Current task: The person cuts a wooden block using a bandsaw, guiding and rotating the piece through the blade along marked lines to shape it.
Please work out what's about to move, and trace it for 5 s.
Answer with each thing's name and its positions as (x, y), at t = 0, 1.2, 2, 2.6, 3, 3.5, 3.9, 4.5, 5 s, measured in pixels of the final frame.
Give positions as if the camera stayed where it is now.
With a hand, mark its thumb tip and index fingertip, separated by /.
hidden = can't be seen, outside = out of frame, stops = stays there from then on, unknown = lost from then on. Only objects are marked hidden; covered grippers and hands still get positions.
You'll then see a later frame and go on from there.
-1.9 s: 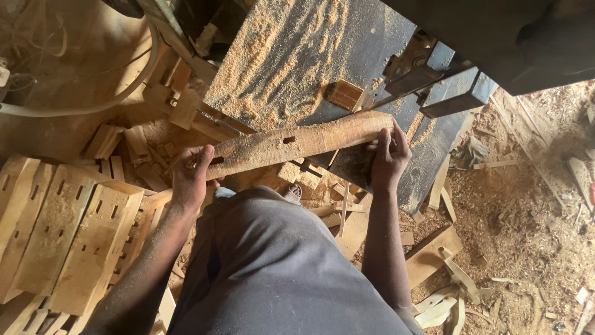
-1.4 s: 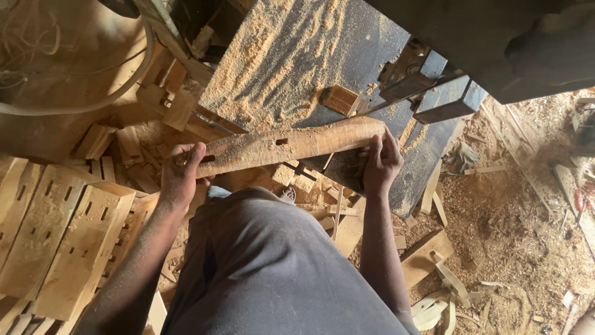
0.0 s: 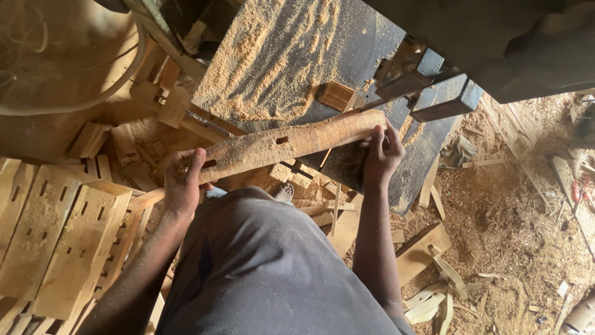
long curved wooden piece with mortise slots: (284, 145) (269, 153) (341, 232) (306, 230) (302, 243) (311, 241) (320, 233) (325, 222) (329, 214)
left hand: (199, 150)/(201, 155) (171, 155)/(178, 151) (314, 174)/(309, 165) (306, 225)/(305, 189) (292, 254)/(289, 225) (304, 235)/(310, 241) (314, 230)/(310, 206) (323, 235)/(325, 203) (323, 224)/(326, 197)
right hand: (378, 127)/(380, 117) (368, 154)/(368, 155) (362, 307)/(368, 295) (276, 299)/(293, 282) (279, 316)/(269, 294) (282, 312)/(295, 292) (282, 296)/(304, 283) (291, 280)/(310, 269) (294, 274)/(316, 265)

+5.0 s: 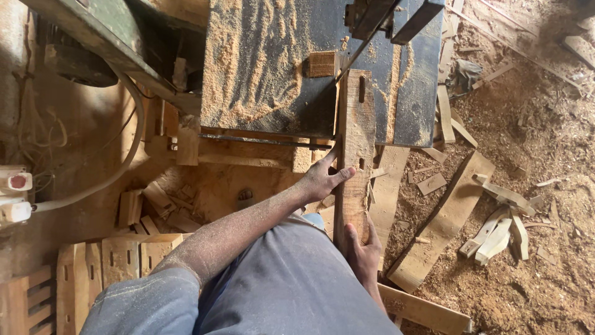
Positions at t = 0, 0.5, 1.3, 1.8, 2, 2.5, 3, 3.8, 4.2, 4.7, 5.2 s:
long curved wooden piece with mortise slots: (355, 163) (355, 165) (378, 140) (375, 145) (369, 186) (354, 190) (328, 176) (325, 162) (325, 163) (327, 156) (332, 160)
left hand: (354, 170)/(346, 150) (353, 173)/(347, 154) (364, 190)/(353, 168) (361, 183)/(357, 167) (362, 178)/(341, 150) (344, 181)/(338, 150) (340, 176)/(305, 148) (327, 110)/(318, 84) (326, 112)/(322, 93) (328, 111)/(322, 86) (334, 111)/(329, 80)
right hand: (348, 228)/(364, 215) (348, 229)/(364, 217) (367, 208)/(387, 190) (365, 220)/(389, 197) (373, 258)/(387, 239) (376, 269)/(348, 249) (325, 249)/(340, 217) (322, 225)/(315, 202) (321, 225)/(317, 202) (326, 221)/(320, 197) (327, 226)/(319, 201)

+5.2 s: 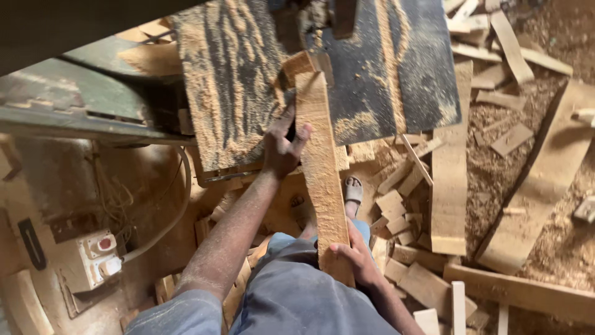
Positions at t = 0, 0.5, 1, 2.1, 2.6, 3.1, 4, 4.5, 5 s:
long curved wooden piece with mortise slots: (324, 175) (329, 173) (328, 174) (327, 173) (328, 171) (328, 166) (370, 247) (339, 204) (334, 186)
left hand: (307, 125)/(293, 92) (310, 123)/(296, 91) (307, 121)/(296, 92) (308, 117)/(295, 88) (309, 114)/(295, 86) (304, 106)/(297, 84) (305, 187)/(341, 169) (320, 141)/(315, 124) (309, 130)/(305, 104)
right hand: (335, 247)/(330, 216) (340, 241)/(333, 228) (339, 240)/(332, 227) (340, 235)/(337, 211) (341, 233)/(336, 208) (338, 225)/(332, 204) (390, 317)/(409, 296) (351, 266)/(364, 231) (344, 245)/(358, 211)

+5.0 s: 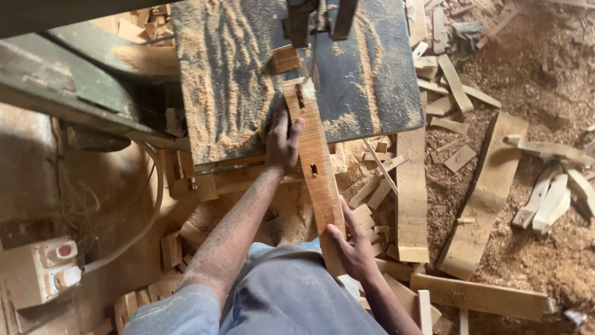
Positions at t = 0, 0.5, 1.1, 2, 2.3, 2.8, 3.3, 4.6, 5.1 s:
long curved wooden piece with mortise slots: (319, 173) (309, 160) (310, 151) (332, 204) (317, 207) (329, 211) (322, 211) (319, 178) (318, 173)
left hand: (298, 120)/(292, 101) (291, 107)/(278, 92) (293, 101)/(287, 92) (312, 205)/(311, 211) (331, 245)/(323, 220) (341, 251)/(343, 223) (327, 264)/(334, 223) (307, 175)/(300, 148) (309, 168)/(304, 147)
right hand: (329, 228)/(341, 198) (319, 216)/(332, 185) (319, 207)/(332, 178) (351, 272)/(366, 227) (353, 264)/(362, 229) (352, 278)/(380, 238) (364, 275)/(360, 260) (328, 242)/(337, 223) (327, 239)/(338, 220)

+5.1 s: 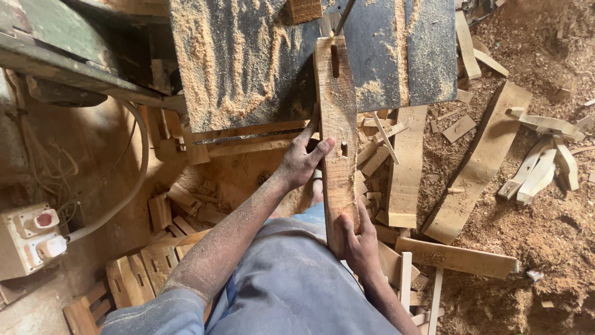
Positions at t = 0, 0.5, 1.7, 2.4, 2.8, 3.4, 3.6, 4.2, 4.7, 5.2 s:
long curved wooden piece with mortise slots: (338, 145) (339, 143) (336, 142) (337, 137) (336, 136) (334, 142) (334, 141) (330, 134) (325, 132) (327, 128)
left hand: (333, 141)/(323, 112) (333, 138)/(325, 117) (331, 136)/(322, 112) (332, 133)/(323, 113) (332, 131)/(320, 101) (336, 158)/(325, 128) (334, 156)/(322, 127) (323, 148)/(314, 119) (319, 142)/(313, 113) (324, 140)/(313, 117)
right hand: (343, 216)/(353, 194) (343, 213)/(353, 191) (341, 211)/(349, 190) (343, 207)/(354, 185) (344, 205)/(356, 183) (345, 206)/(354, 185) (347, 205)/(355, 184) (327, 208)/(342, 182) (323, 203)/(335, 179) (325, 197)/(337, 173)

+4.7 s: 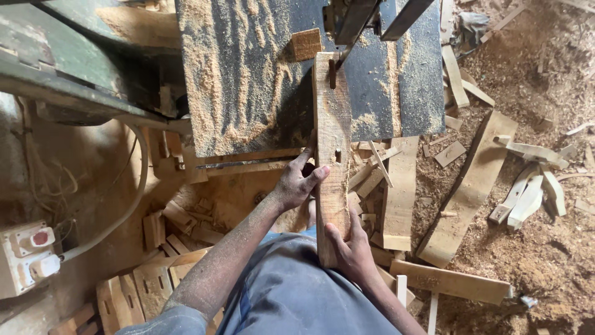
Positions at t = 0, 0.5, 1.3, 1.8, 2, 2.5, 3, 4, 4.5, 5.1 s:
long curved wooden piece with mortise slots: (333, 156) (335, 153) (336, 146) (337, 141) (337, 138) (340, 136) (331, 140) (322, 132) (320, 129) (321, 123)
left hand: (328, 168)/(321, 138) (333, 165)/(321, 141) (332, 157)/(317, 127) (329, 145)/(318, 112) (328, 142)/(318, 109) (331, 144)/(319, 110) (322, 145)/(308, 114) (312, 136)/(304, 112) (310, 131)/(308, 120) (313, 125)/(308, 114)
right hand: (328, 226)/(340, 202) (331, 221)/(342, 196) (334, 215)/(349, 188) (334, 210)/(349, 180) (333, 208)/(348, 180) (337, 209)/(351, 181) (330, 211)/(344, 178) (317, 203)/(331, 170) (313, 199)/(332, 168) (317, 193)/(338, 165)

